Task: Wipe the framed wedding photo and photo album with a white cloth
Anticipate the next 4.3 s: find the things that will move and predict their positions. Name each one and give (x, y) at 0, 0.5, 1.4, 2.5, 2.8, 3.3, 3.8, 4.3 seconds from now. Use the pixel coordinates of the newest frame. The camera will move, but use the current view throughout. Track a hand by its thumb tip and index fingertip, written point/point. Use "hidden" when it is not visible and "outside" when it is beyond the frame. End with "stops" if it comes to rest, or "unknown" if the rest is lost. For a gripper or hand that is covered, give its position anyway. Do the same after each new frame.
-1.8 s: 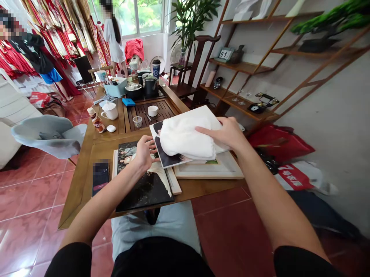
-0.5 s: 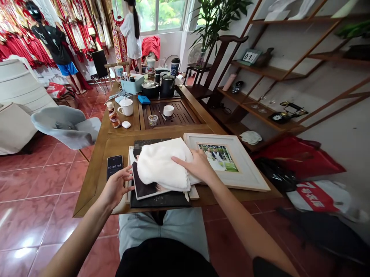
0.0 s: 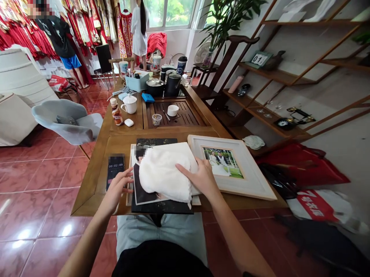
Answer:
white cloth: (166, 171) (168, 173) (176, 158) (175, 175) (177, 161) (178, 160) (177, 162) (176, 174)
left hand: (131, 177)/(134, 170) (147, 193)/(146, 175) (168, 201)/(150, 170) stops
right hand: (177, 166)/(188, 158) (179, 171)/(183, 149) (175, 176)/(169, 157) (180, 191)/(168, 172) (177, 179)/(170, 162) (177, 176)/(172, 160) (179, 179)/(172, 163) (179, 190)/(170, 172)

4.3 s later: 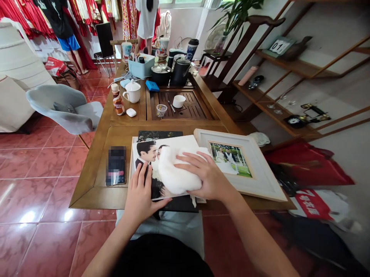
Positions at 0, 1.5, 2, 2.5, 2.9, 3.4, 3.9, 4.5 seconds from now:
white cloth: (180, 170) (168, 142) (184, 155) (181, 169) (180, 156) (177, 168) (177, 164) (181, 154)
right hand: (183, 187)/(174, 167) (168, 158)/(158, 143) (185, 171)/(174, 154) (186, 186)/(172, 166) (180, 174)/(169, 156) (181, 186)/(167, 166) (179, 183)/(166, 164) (179, 172)/(171, 154)

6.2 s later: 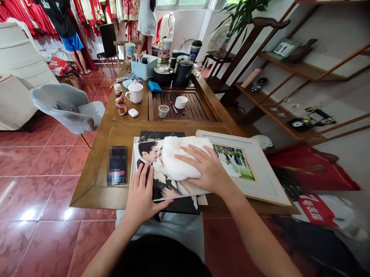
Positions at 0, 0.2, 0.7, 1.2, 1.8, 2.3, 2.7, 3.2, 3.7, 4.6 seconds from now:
white cloth: (184, 158) (184, 157) (184, 154) (181, 163) (179, 169) (177, 173) (184, 158) (184, 161) (180, 171) (184, 157)
right hand: (183, 175)/(175, 157) (183, 175)/(175, 158) (183, 170)/(177, 155) (183, 179)/(174, 163) (183, 185)/(173, 169) (180, 191)/(170, 173) (183, 175)/(176, 160) (185, 178)/(178, 163) (182, 187)/(173, 170) (181, 175)/(175, 159)

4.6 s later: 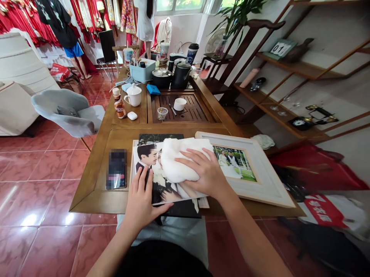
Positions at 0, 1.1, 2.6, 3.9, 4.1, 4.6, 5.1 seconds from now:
white cloth: (183, 160) (182, 162) (182, 165) (180, 170) (178, 174) stops

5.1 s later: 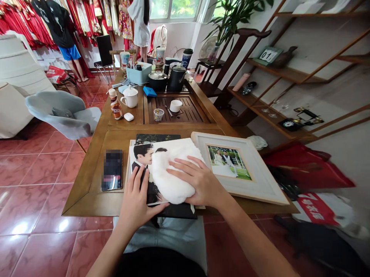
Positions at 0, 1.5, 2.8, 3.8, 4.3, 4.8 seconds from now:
white cloth: (175, 175) (177, 167) (185, 176) (192, 167) (192, 155) (182, 148)
right hand: (179, 191)/(166, 171) (181, 187)/(168, 167) (190, 193)/(176, 176) (196, 183)/(183, 168) (192, 169)/(183, 156) (181, 161)/(175, 149)

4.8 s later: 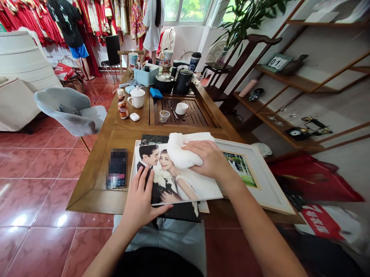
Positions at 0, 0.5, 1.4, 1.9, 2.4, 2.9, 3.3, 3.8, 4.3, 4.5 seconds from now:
white cloth: (188, 150) (146, 152) (186, 151) (179, 185) (183, 156) (181, 177) (187, 154) (197, 184) (189, 159) (188, 159)
right hand: (186, 163)/(181, 151) (150, 169)/(139, 154) (188, 167)/(179, 152) (186, 202)/(169, 183) (185, 172)/(177, 157) (189, 193)/(173, 175) (187, 169)/(180, 154) (201, 201)/(187, 180) (189, 175)/(181, 158) (187, 176)/(179, 159)

